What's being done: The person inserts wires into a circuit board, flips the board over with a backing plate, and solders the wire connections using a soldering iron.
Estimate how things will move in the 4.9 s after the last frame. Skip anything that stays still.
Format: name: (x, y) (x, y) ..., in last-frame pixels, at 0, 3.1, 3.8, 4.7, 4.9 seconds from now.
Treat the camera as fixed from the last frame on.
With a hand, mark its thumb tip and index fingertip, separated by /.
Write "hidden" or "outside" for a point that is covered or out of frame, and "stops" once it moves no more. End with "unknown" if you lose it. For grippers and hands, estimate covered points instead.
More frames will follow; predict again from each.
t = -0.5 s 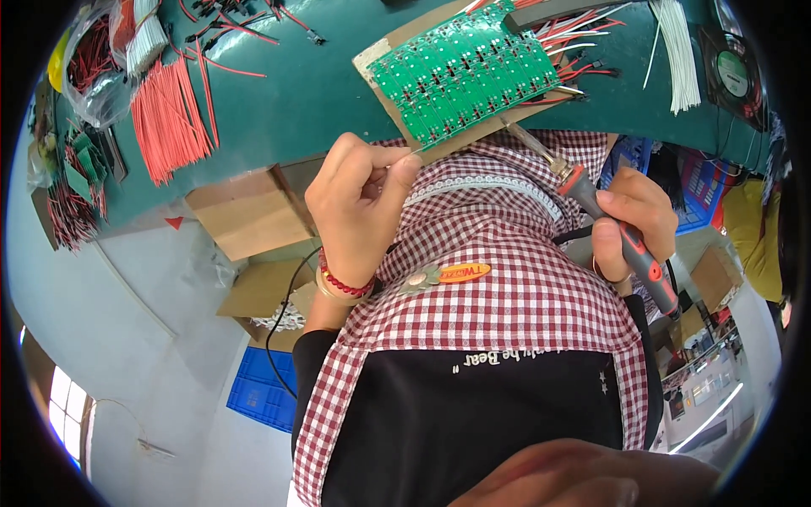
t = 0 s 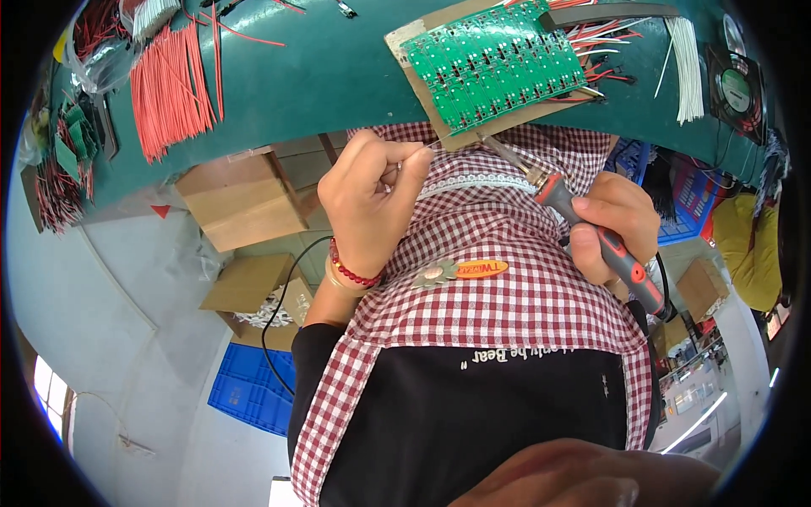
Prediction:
red and gray soldering iron: (577, 215) (604, 170) (597, 26) (542, 31) (532, 26)
green circuit board with wires: (492, 66) (492, 66) (492, 66) (485, 51) (473, 42)
long dark flat bar: (611, 11) (611, 11) (635, 24) outside outside
left hand: (423, 150)/(412, 155) outside (425, 49)/outside (437, 99)/outside (439, 105)/outside
right hand: (571, 227)/(580, 203) (619, 230)/(599, 168) (586, 36)/(583, 20) (521, 109)/(517, 29) (504, 98)/(505, 17)

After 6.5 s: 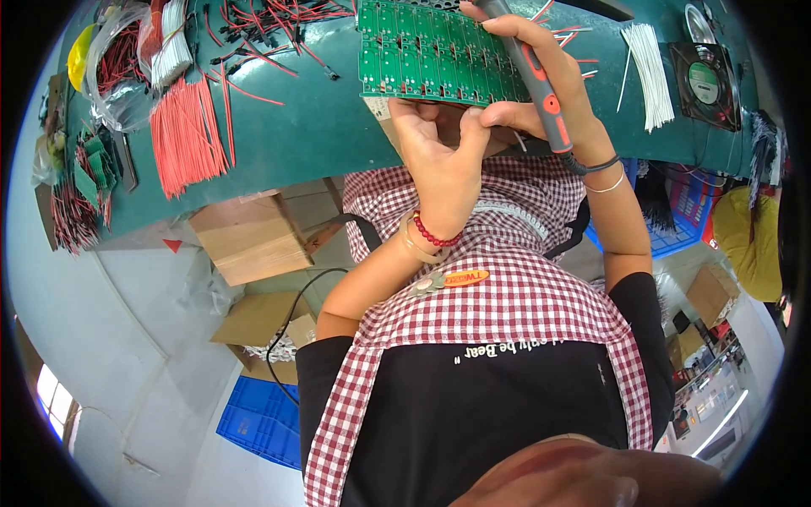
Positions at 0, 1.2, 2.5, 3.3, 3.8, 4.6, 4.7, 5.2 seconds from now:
red and gray soldering iron: (518, 48) (527, 22) (540, 23) (546, 24) (558, 21) (611, 45) (619, 59) (596, 43)
green circuit board with wires: (440, 53) (427, 36) (447, 26) (438, 27) (450, 28) (446, 48) (446, 50) (436, 59)
left hand: (478, 107)/(428, 77) (462, 70)/(401, 62) (476, 52)/(480, 45) (474, 59)/(473, 56) (480, 54)/(477, 59) (474, 77)/(472, 69) (475, 82)/(472, 72) (463, 92)/(463, 76)
right hand: (479, 120)/(488, 28) (480, 61)/outside (495, 45)/outside (525, 79)/outside (528, 50)/outside (659, 66)/(618, 49) (654, 64)/(624, 56) (605, 28)/(587, 27)

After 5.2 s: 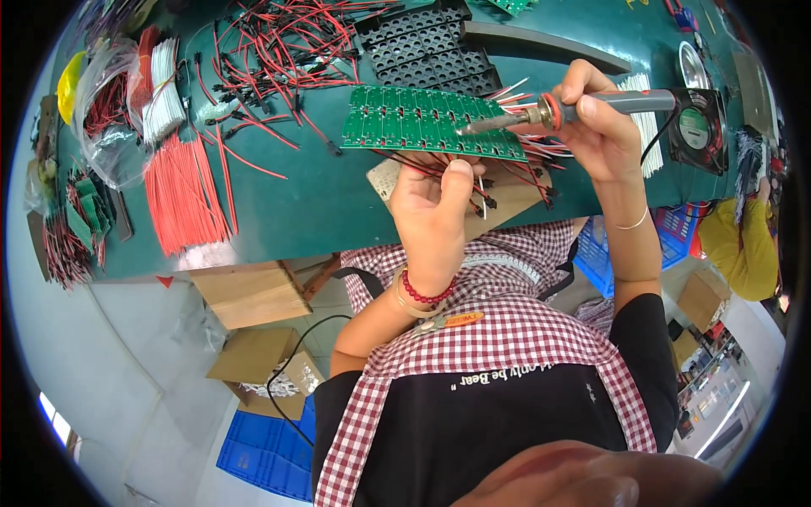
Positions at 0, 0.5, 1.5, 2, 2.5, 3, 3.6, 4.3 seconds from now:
red and gray soldering iron: (578, 110) (578, 114) (571, 121) (573, 120) (581, 134) (571, 172) (597, 171) (631, 160)
green circuit board with wires: (432, 123) (428, 124) (419, 120) (417, 121) (416, 129) (418, 126) stops
left hand: (459, 162)/(458, 145) (457, 167)/(454, 147) (447, 157)/(448, 151) (445, 159)/(449, 146) (451, 165)/(439, 147) (455, 168)/(446, 149) (459, 164)/(448, 149) (436, 172)/(429, 141)
right hand: (586, 97)/(570, 94) (587, 104)/(568, 103) (577, 108)/(567, 105) (578, 104)/(562, 105) (591, 127)/(572, 121) (566, 172)/(557, 160) (598, 173)/(591, 157) (643, 171)/(623, 141)

